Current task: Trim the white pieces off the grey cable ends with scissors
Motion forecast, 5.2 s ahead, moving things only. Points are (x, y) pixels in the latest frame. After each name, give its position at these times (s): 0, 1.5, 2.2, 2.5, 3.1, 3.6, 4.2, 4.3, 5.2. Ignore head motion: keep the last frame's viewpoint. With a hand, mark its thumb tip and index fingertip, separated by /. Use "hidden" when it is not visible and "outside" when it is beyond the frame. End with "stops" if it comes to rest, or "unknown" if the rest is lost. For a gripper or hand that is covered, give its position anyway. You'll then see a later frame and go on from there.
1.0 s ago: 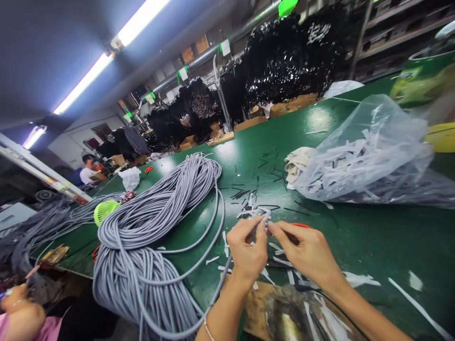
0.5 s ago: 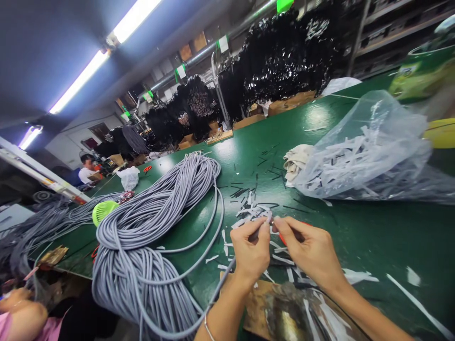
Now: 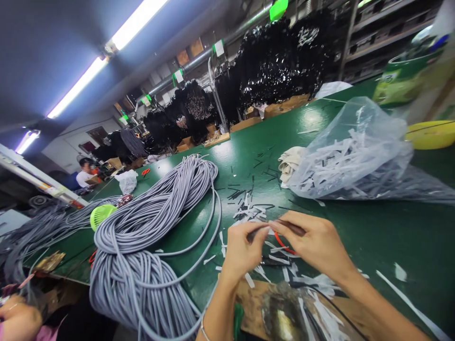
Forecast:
red-handled scissors: (282, 244) (282, 244) (281, 226) (277, 222) (274, 232) (303, 216) (277, 245) (277, 246) (293, 236)
grey cable: (256, 232) (226, 217) (224, 228) (225, 227) (246, 230) (247, 237) (237, 232) (237, 232) (259, 228)
left hand: (267, 228)/(277, 227) (240, 214)/(235, 203) (238, 222)/(234, 229) (231, 221)/(235, 233) (254, 226)/(253, 225) (252, 237)/(250, 249) (243, 231)/(254, 251) (242, 230)/(255, 243) (267, 222)/(267, 216)
right hand: (268, 219)/(278, 233) (263, 236)/(262, 244) (289, 222)/(283, 222) (280, 222)/(275, 220) (255, 231)/(268, 228) (269, 217)/(280, 219) (255, 241)/(275, 248) (254, 240)/(275, 249) (263, 226)/(277, 224)

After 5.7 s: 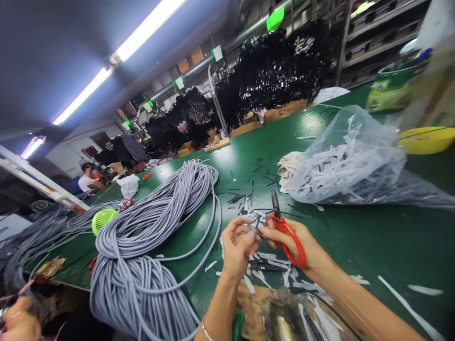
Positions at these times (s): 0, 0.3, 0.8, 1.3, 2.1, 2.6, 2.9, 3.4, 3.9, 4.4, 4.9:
red-handled scissors: (284, 233) (274, 246) (275, 252) (276, 250) (291, 230) (300, 229) (304, 229) stops
grey cable: (251, 229) (240, 230) (238, 230) (240, 230) (273, 314) outside outside outside outside hidden hidden
grey cable: (205, 257) (205, 257) (205, 257) (205, 257) (205, 257) (199, 268) (198, 298) (227, 266) (219, 219) (260, 230) (257, 234)
left hand: (252, 229)/(248, 224) (246, 227)/(232, 226) (245, 232)/(252, 240) (248, 232)/(246, 240) (272, 308)/(268, 292) (201, 277)/(204, 263) (188, 312)/(198, 300) (239, 281)/(238, 272) (218, 222)/(223, 220) (258, 233)/(265, 234) (259, 233)/(268, 228)
right hand: (258, 229)/(270, 233) (254, 235)/(268, 242) (250, 239)/(273, 254) (266, 235)/(277, 249) (267, 228)/(278, 229) unknown

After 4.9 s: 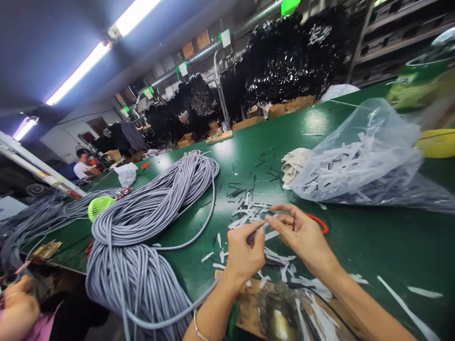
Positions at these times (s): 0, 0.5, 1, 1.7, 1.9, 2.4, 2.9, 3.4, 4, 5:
grey cable: (257, 228) (252, 224) (256, 230) (246, 223) (250, 224) (255, 229) (248, 223) (241, 221) (262, 230) (258, 232)
left hand: (261, 228)/(269, 223) (254, 224)/(261, 217) (259, 229)/(266, 222) (249, 222)/(252, 218) (254, 224)/(256, 221) (255, 228)/(263, 225) (251, 221)/(261, 228) (247, 218)/(256, 227) (266, 226)/(266, 239) (262, 213)/(258, 227)
right hand: (266, 216)/(270, 212) (262, 222)/(260, 237) (268, 223)/(269, 241) (269, 221)/(264, 224) (266, 223)/(263, 230) (267, 230)/(265, 240) (268, 221)/(266, 227) (267, 233)/(266, 244) (264, 216)/(266, 223) (270, 218)/(266, 225)

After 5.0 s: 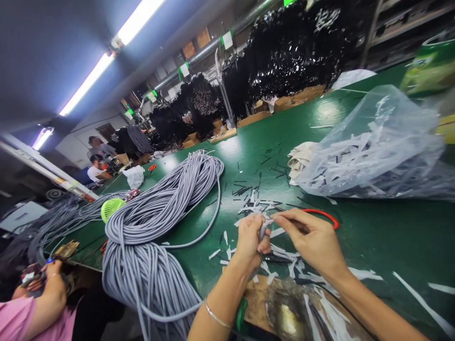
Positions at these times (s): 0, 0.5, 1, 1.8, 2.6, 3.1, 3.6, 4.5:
grey cable: (263, 228) (262, 224) (260, 221) (259, 222) (265, 231) (267, 238) (256, 221) (255, 219)
left hand: (266, 209)/(263, 223) (273, 220)/(265, 226) (267, 219)/(261, 220) (262, 220)/(254, 202) (266, 225)/(279, 236) (264, 230)/(279, 233) (256, 219)/(265, 219) (258, 213)/(265, 216)
right hand: (273, 214)/(271, 220) (268, 216)/(270, 223) (269, 220)/(264, 229) (259, 223)/(261, 235) (267, 220)/(285, 241) (268, 218)/(287, 241) (269, 214)/(272, 228) (262, 221)/(272, 242)

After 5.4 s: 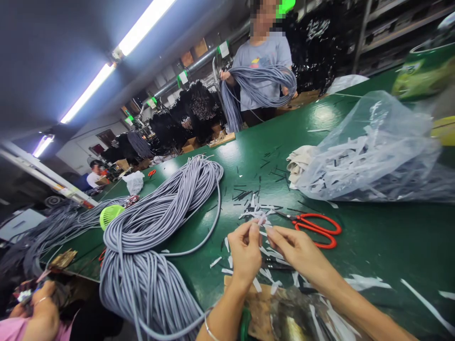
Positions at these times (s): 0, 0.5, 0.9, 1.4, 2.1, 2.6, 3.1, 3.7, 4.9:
red-handled scissors: (314, 227) (314, 227) (314, 227) (314, 227) (314, 227) (314, 227) (314, 227) (314, 227) (271, 236)
grey cable: (257, 224) (256, 225) (265, 225) (269, 227) (260, 229) (269, 237) (253, 226) (261, 234) (236, 222)
left hand: (260, 220)/(268, 223) (259, 220)/(270, 224) (264, 227)/(273, 223) (269, 228)/(277, 222) (259, 222)/(268, 241) (268, 231)/(278, 245) (251, 226)/(262, 229) (265, 232)/(262, 235) (241, 219)/(243, 230)
right hand: (262, 227)/(277, 247) (264, 227)/(277, 247) (271, 221)/(280, 241) (270, 223)/(279, 239) (268, 221)/(268, 211) (266, 219)/(284, 234) (267, 250)/(264, 266) (268, 236)/(266, 249) (268, 228)/(265, 221)

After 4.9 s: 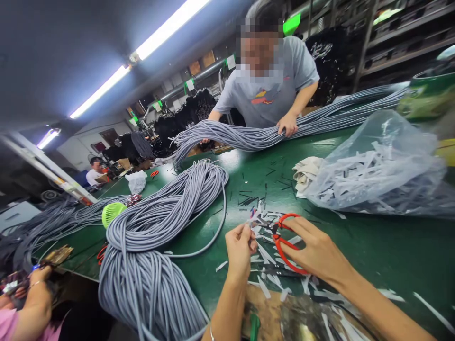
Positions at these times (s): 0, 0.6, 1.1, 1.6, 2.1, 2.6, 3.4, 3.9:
red-handled scissors: (284, 241) (297, 244) (295, 232) (294, 234) (295, 234) (294, 249) (288, 256) (297, 245)
grey cable: (248, 224) (255, 226) (271, 233) (265, 233) (263, 233) (251, 226) (252, 234) (255, 228)
left hand: (255, 221)/(254, 233) (262, 227)/(257, 227) (277, 236)/(272, 223) (270, 225)/(267, 231) (270, 227)/(267, 232) (256, 229)/(253, 238) (261, 234)/(259, 252) (261, 226)/(257, 228)
right hand: (279, 233)/(275, 226) (279, 227)/(287, 238) (276, 230)/(279, 225) (271, 236)/(280, 231) (272, 235)/(283, 232) (267, 240)/(282, 244) (274, 245)/(273, 247) (288, 234)/(294, 246)

